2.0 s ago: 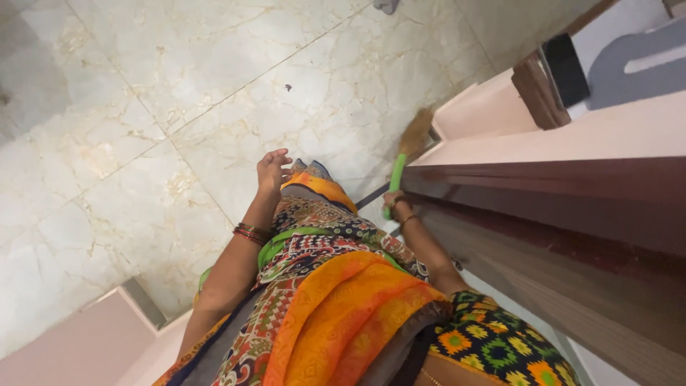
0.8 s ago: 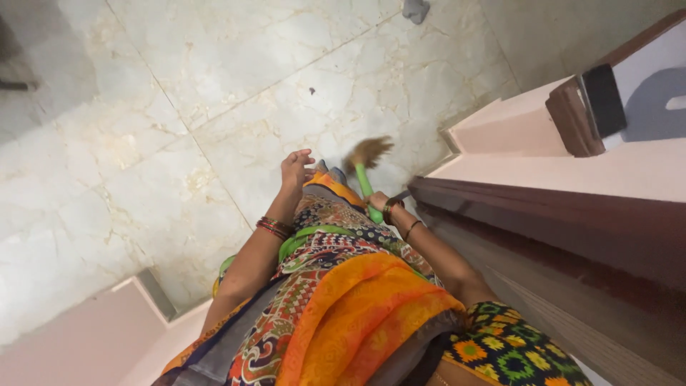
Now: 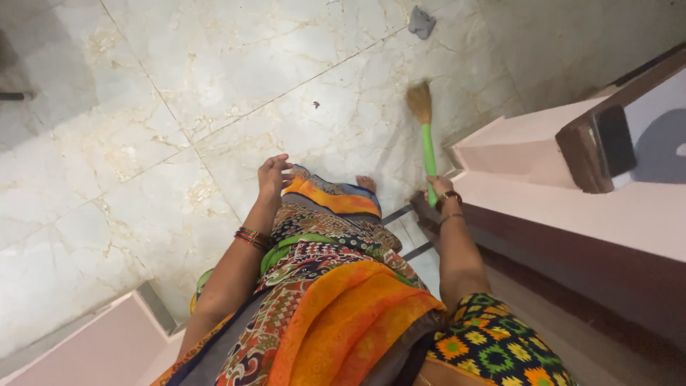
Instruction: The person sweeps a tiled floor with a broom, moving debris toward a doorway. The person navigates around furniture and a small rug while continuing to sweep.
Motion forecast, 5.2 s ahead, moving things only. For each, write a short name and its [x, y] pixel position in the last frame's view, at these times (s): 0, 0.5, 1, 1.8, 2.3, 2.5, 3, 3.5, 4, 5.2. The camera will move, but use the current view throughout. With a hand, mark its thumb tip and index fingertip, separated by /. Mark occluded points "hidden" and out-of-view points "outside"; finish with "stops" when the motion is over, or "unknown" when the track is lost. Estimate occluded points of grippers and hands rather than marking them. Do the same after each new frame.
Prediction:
grass broom with green handle: [427, 137] [406, 122] [391, 121] [398, 93] [356, 163] [399, 100] [341, 118] [312, 120] [330, 70] outside
left hand: [284, 163]/[287, 158] [334, 146]/[336, 141] [333, 134]/[333, 127] [335, 155]/[334, 147] [348, 164]/[348, 157] [345, 165]/[347, 157] [351, 152]/[353, 145] [291, 164]/[293, 157] [253, 151]/[256, 144] [235, 44]/[236, 39]
right hand: [424, 173]/[424, 176] [411, 155]/[412, 158] [440, 160]/[441, 153] [440, 139]/[443, 133] [400, 167]/[401, 164] [428, 131]/[432, 130] [392, 157]/[393, 154] [355, 142]/[359, 138] [360, 119]/[365, 124] [355, 35]/[362, 35]

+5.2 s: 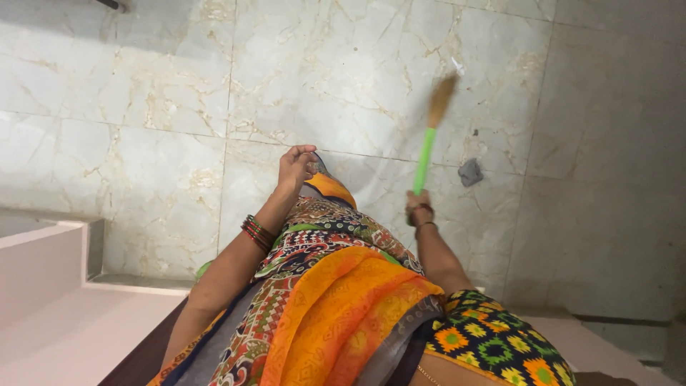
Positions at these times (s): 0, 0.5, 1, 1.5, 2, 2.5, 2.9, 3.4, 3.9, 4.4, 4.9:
grass broom with green handle: [430, 137] [289, 139] [436, 118] [318, 84] [315, 58] [371, 20] [266, 10] outside outside outside outside
left hand: [307, 155]/[312, 150] [297, 155]/[301, 150] [305, 144]/[310, 138] [321, 110]/[327, 107] [270, 58]/[278, 56] [280, 19]/[287, 18] outside outside outside outside outside
right hand: [406, 189]/[411, 191] [334, 169]/[337, 164] [424, 152]/[423, 155] [347, 145]/[350, 139] [331, 107]/[332, 113] [355, 74]/[358, 79] [311, 45]/[316, 38] [428, 22]/[427, 37] outside outside outside

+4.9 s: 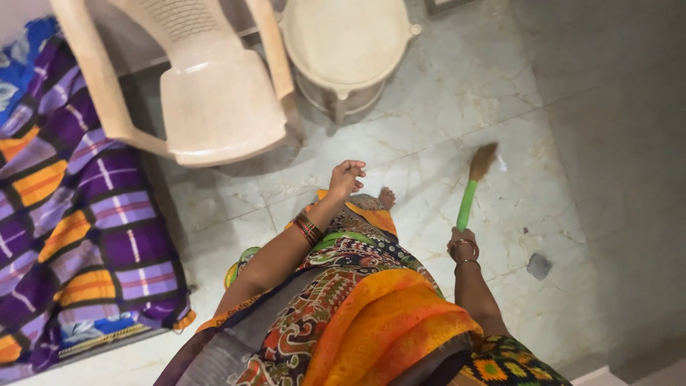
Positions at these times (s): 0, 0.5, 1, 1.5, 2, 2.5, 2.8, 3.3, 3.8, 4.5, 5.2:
grass broom with green handle: [471, 188] [418, 150] [519, 135] [476, 100] [448, 22] [491, 32] [505, 59] [498, 106] [517, 143] [543, 134] [568, 84]
left hand: [358, 171]/[363, 166] [404, 141]/[409, 138] [430, 121]/[435, 119] [439, 94]/[444, 94] [411, 33]/[416, 32] [389, 10]/[392, 11] [421, 21]/[425, 21] [466, 55]/[471, 55] [509, 83]/[512, 85] [537, 87]/[538, 90] [508, 3]/[511, 6]
right hand: [451, 225]/[451, 232] [446, 197]/[449, 196] [503, 184]/[503, 190] [477, 145]/[475, 152] [460, 81]/[464, 80] [480, 66]/[477, 74] [479, 100]/[478, 109] [494, 146]/[492, 153] [517, 198]/[518, 201] [515, 190]/[515, 194] [534, 109]/[532, 116]

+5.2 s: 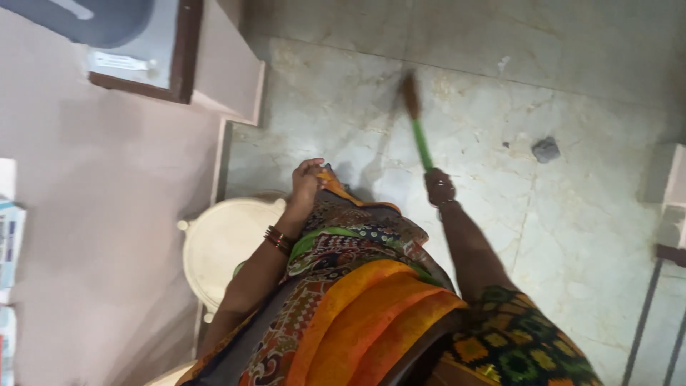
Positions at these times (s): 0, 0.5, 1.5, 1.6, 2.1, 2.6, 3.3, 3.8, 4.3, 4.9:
grass broom with green handle: [418, 129] [332, 160] [443, 56] [476, 45] [467, 152] [401, 168] [460, 185] [470, 105] [501, 130] [488, 136]
left hand: [317, 165]/[321, 161] [301, 150]/[304, 146] [346, 71]/[351, 68] [367, 58]/[372, 55] [401, 37]/[406, 39] [386, 30]/[390, 34] [412, 38]/[414, 40] [460, 73]/[464, 75] [496, 101]/[498, 105] [529, 101]/[530, 107]
right hand: [423, 176]/[427, 177] [390, 171]/[397, 176] [449, 106]/[450, 115] [461, 115]/[463, 123] [424, 199]/[428, 209] [345, 176]/[354, 181] [417, 191]/[414, 196] [434, 156]/[432, 163] [448, 167]/[445, 175] [430, 144]/[423, 156]

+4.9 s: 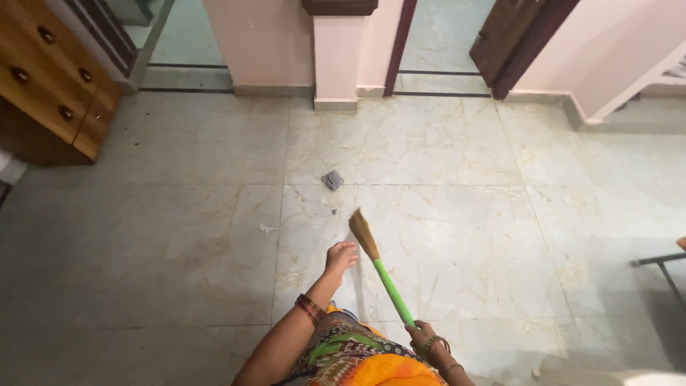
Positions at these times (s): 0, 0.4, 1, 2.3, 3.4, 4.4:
grass broom with green handle: [381, 267] [402, 267] [459, 252] [309, 247] [334, 202] [344, 193]
left hand: [352, 245]/[355, 242] [381, 240]/[379, 233] [386, 256]/[380, 251] [324, 249]/[324, 248] [321, 224]/[322, 224] [318, 237]/[321, 237]
right hand: [404, 323]/[410, 321] [419, 320]/[421, 321] [452, 296]/[451, 289] [345, 289]/[349, 287] [368, 243]/[371, 233] [373, 238]/[379, 232]

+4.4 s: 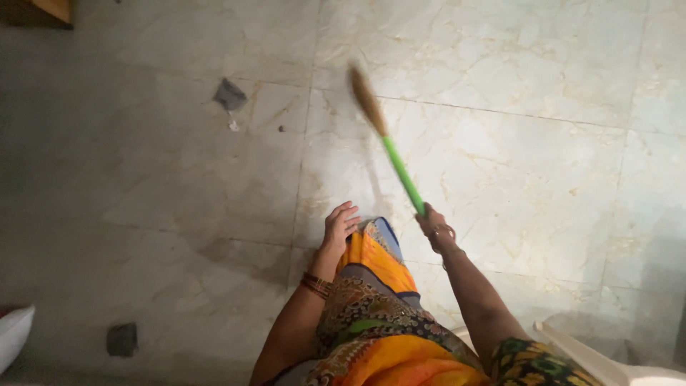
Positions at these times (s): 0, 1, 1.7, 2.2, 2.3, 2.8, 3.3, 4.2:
grass broom with green handle: [389, 145] [444, 171] [394, 176] [497, 131] [500, 130] [349, 88] [478, 81] [515, 4]
left hand: [348, 209]/[351, 204] [350, 212]/[353, 205] [408, 185]/[411, 180] [392, 150]/[395, 148] [381, 141]/[384, 139] [344, 100]/[349, 98] [341, 89]/[346, 88] [401, 63]/[403, 63]
right hand: [415, 214]/[423, 204] [438, 237]/[440, 239] [429, 231]/[434, 226] [478, 169]/[476, 173] [475, 158]/[473, 164] [386, 137]/[393, 132] [459, 136]/[458, 133] [509, 57]/[504, 63]

